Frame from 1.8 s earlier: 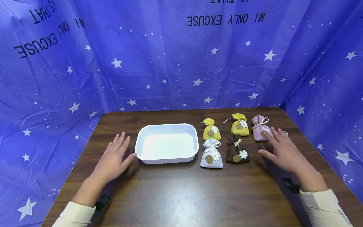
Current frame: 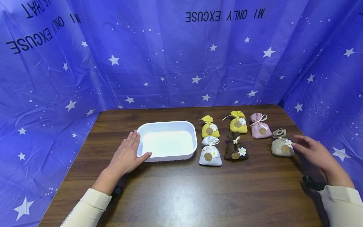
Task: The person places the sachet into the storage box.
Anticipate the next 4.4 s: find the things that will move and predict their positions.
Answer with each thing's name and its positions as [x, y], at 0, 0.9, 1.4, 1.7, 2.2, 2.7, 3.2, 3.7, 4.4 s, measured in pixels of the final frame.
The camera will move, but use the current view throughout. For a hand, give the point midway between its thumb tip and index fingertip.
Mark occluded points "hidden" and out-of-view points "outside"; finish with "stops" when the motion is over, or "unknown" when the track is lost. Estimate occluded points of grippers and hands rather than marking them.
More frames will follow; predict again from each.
beige sachet: [282, 146] [281, 145] [281, 145] [281, 145] [280, 144] [277, 137] [266, 131] [250, 126] [225, 118]
right hand: [295, 142] [288, 142] [286, 144] [285, 143] [285, 142] [284, 135] [271, 127] [254, 121] [229, 112]

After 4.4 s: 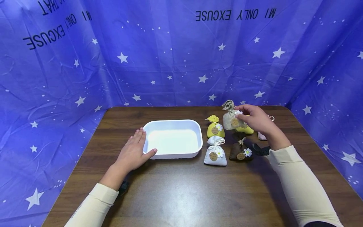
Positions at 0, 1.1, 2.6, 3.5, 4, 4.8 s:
beige sachet: [232, 118] [188, 120] [152, 129] [155, 134] stops
right hand: [236, 113] [189, 115] [153, 124] [158, 124] [174, 118] [222, 122]

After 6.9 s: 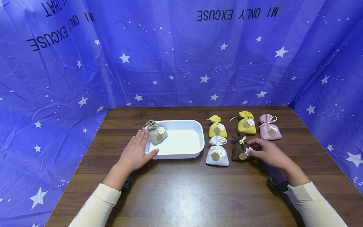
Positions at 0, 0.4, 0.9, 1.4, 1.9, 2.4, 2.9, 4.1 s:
dark brown sachet: [242, 150] [242, 149] [240, 145] [236, 139] [227, 130] [212, 125] [197, 124] [175, 128]
right hand: [248, 149] [248, 149] [247, 143] [243, 137] [234, 128] [217, 124] [203, 121] [178, 125]

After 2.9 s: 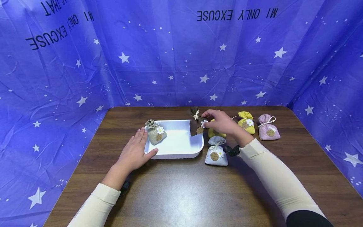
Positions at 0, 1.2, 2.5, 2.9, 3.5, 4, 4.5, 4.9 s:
dark brown sachet: [197, 124] [174, 128] [170, 131] stops
right hand: [203, 121] [177, 125] [173, 129] [173, 129] [182, 122] [204, 128] [222, 136] [225, 144]

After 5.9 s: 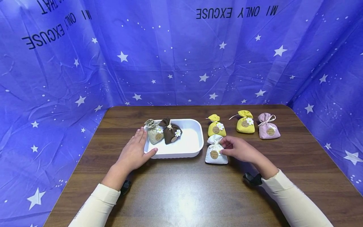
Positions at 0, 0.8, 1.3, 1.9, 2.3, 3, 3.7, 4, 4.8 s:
white sachet: [216, 152] [216, 151] [216, 152] [217, 150] [218, 146] [215, 136] [205, 127] [195, 124] [185, 125]
right hand: [221, 149] [219, 149] [219, 149] [221, 147] [223, 144] [220, 133] [208, 123] [199, 121] [188, 121]

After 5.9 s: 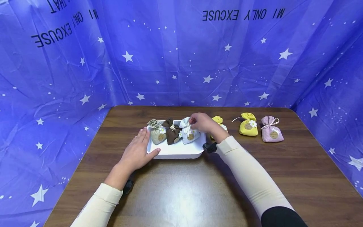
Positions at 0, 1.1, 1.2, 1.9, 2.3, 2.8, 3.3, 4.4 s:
right hand: [191, 126] [231, 119] [242, 119] [277, 126] [280, 128] [277, 129] [276, 129] [275, 123]

